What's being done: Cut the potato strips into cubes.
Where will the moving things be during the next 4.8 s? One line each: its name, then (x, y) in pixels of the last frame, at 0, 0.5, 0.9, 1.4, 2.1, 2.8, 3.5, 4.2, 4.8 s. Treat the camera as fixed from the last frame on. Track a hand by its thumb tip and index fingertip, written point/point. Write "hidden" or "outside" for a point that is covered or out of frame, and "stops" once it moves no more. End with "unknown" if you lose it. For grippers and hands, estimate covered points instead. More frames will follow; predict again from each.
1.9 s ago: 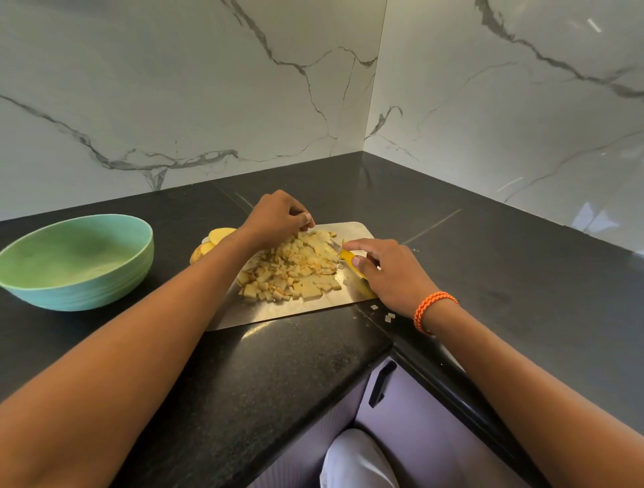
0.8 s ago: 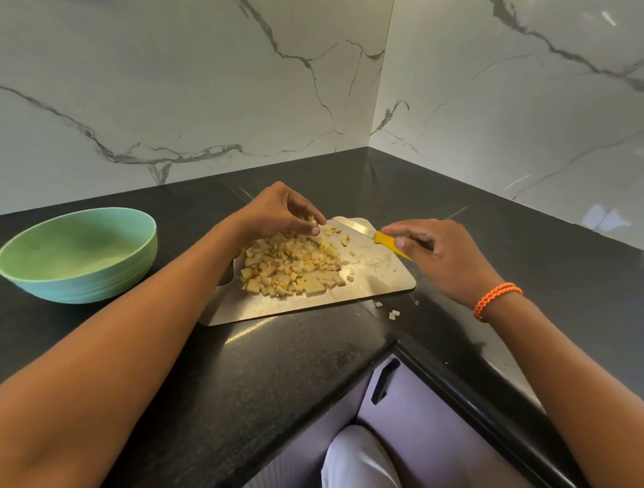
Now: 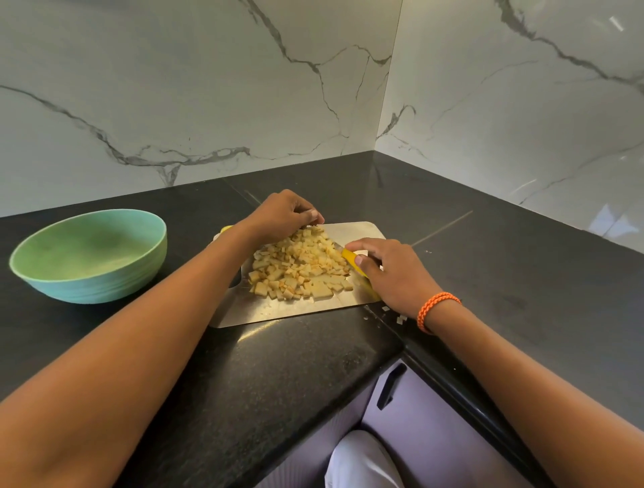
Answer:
yellow-handled knife: (347, 255) (337, 245) (357, 244) (360, 247) (358, 247) (381, 241) (371, 244) (375, 262) (374, 241)
large potato slice: (226, 229) (226, 229) (226, 229) (226, 229) (241, 234) (352, 239) (350, 233) (350, 238) (346, 234)
left hand: (315, 211)/(322, 221) (314, 205)/(313, 214) (302, 223)/(304, 220) (296, 222)/(299, 217) (251, 251)/(263, 231) (362, 224)/(350, 202) (347, 240)/(341, 222) (353, 243)/(333, 226) (350, 240)/(330, 228)
right hand: (359, 254)/(346, 246) (356, 245)/(340, 234) (377, 242)/(361, 235) (379, 243)/(362, 235) (377, 243)/(361, 236) (394, 234)/(389, 231) (372, 246)/(372, 225) (375, 267)/(372, 250) (375, 246)/(373, 229)

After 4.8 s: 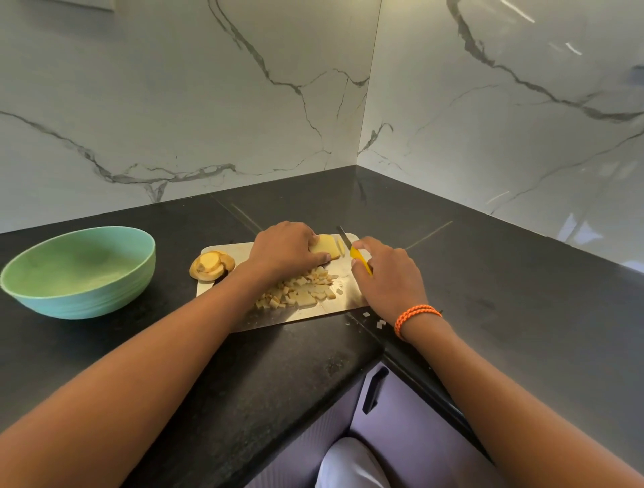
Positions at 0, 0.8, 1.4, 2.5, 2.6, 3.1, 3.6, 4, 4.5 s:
yellow-handled knife: (354, 252) (342, 257) (361, 275) (352, 274) (356, 277) (345, 251) (337, 251) (342, 269) (362, 276)
right hand: (355, 257)/(354, 240) (342, 257)/(341, 243) (361, 277)/(358, 261) (352, 275)/(348, 259) (357, 280)/(353, 263) (349, 255)/(344, 241) (336, 251)/(335, 237) (341, 272)/(339, 257) (363, 280)/(360, 267)

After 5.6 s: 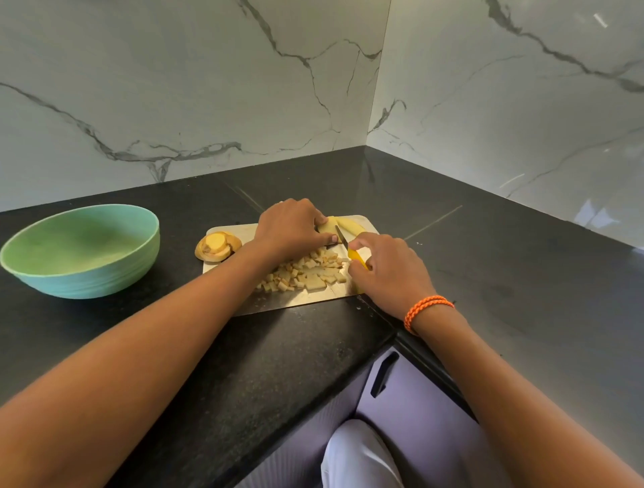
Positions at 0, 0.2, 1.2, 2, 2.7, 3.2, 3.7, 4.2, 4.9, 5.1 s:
yellow-handled knife: (351, 253) (365, 264) (365, 257) (367, 264) (378, 262) (351, 235) (340, 233) (355, 255) (369, 247) (350, 235)
right hand: (349, 256)/(348, 241) (366, 268)/(362, 252) (367, 262)/(363, 247) (369, 267)/(365, 251) (379, 265)/(374, 249) (351, 237)/(350, 223) (336, 231)/(338, 218) (355, 258)/(351, 242) (374, 251)/(368, 236) (349, 238)/(347, 222)

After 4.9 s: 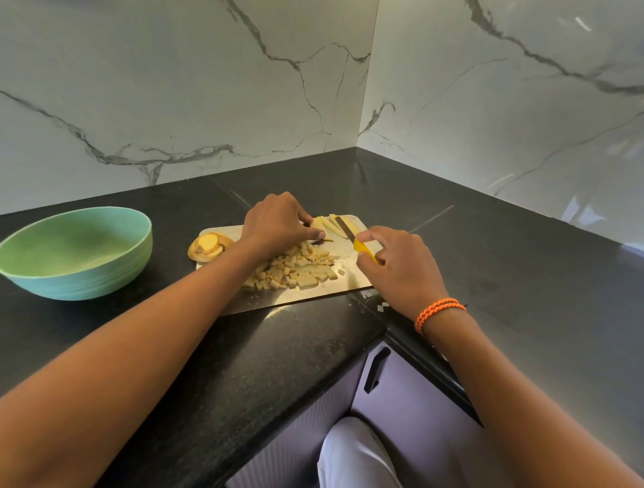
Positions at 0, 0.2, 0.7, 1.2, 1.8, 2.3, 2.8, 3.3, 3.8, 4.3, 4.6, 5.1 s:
yellow-handled knife: (358, 244) (340, 233) (329, 238) (346, 260) (339, 241) (327, 234) (336, 254) (360, 260) (379, 218) (377, 217) (369, 222) (361, 235)
large potato slice: (327, 225) (326, 226) (323, 223) (332, 227) (330, 225) (325, 223) (333, 225) (335, 226) (341, 225) (342, 227) (333, 227) (326, 227)
left hand: (324, 229)/(310, 219) (321, 229)/(311, 221) (322, 230)/(311, 221) (320, 230)/(311, 221) (318, 228)/(311, 220) (319, 227)/(311, 221) (317, 228)/(309, 220) (318, 229)/(312, 222) (320, 226)/(325, 224) (324, 231)/(353, 219) (332, 229)/(330, 213) (303, 228)/(307, 221)
right hand: (363, 248)/(357, 234) (339, 236)/(337, 221) (327, 237)/(327, 223) (343, 264)/(342, 248) (338, 245)/(337, 230) (325, 232)/(326, 219) (334, 255)/(332, 239) (361, 262)/(356, 248) (379, 219)/(378, 208) (378, 217)/(378, 206) (367, 222)/(368, 210) (361, 235)/(361, 218)

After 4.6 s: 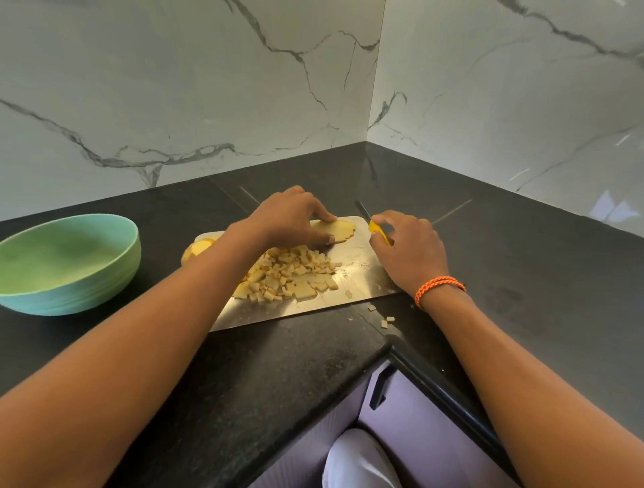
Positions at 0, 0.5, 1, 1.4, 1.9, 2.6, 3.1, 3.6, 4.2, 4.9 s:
yellow-handled knife: (373, 225) (365, 240) (355, 242) (359, 233) (353, 241) (376, 246) (346, 232) (351, 254) (347, 235) (342, 239)
left hand: (334, 233)/(333, 215) (304, 232)/(308, 224) (314, 230)/(313, 219) (341, 235)/(331, 213) (342, 230)/(329, 209) (339, 228)/(326, 210) (337, 228)/(324, 212) stops
right hand: (372, 226)/(373, 212) (365, 240)/(365, 221) (355, 242)/(355, 231) (362, 236)/(363, 228) (354, 239)/(351, 225) (378, 252)/(373, 229) (347, 234)/(345, 217) (350, 253)/(347, 238) (349, 237)/(345, 218) (341, 239)/(340, 225)

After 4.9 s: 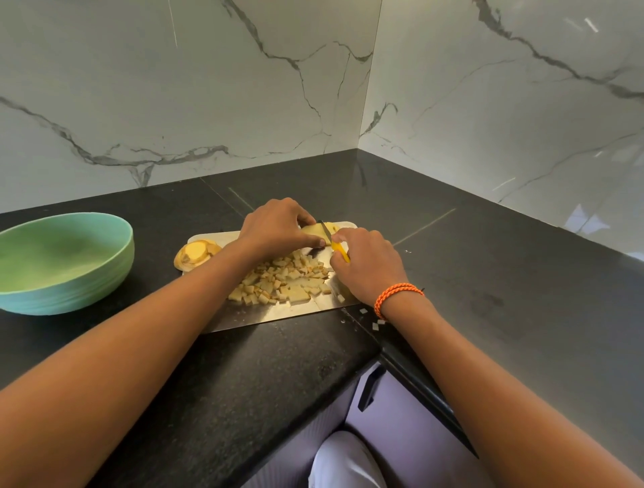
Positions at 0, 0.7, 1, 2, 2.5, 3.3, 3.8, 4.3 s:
yellow-handled knife: (335, 244) (359, 259) (336, 243) (350, 265) (325, 245) (344, 272) (331, 246) (319, 245)
left hand: (328, 236)/(317, 220) (327, 237)/(315, 224) (322, 238)/(310, 224) (320, 236)/(311, 219) (316, 237)/(308, 225) (320, 237)/(307, 228) (304, 234)/(297, 221) (309, 235)/(301, 228)
right hand: (335, 244)/(334, 230) (362, 265)/(355, 243) (333, 246)/(331, 228) (353, 268)/(347, 252) (321, 244)/(320, 231) (344, 277)/(340, 260) (331, 250)/(329, 236) (316, 245)/(316, 231)

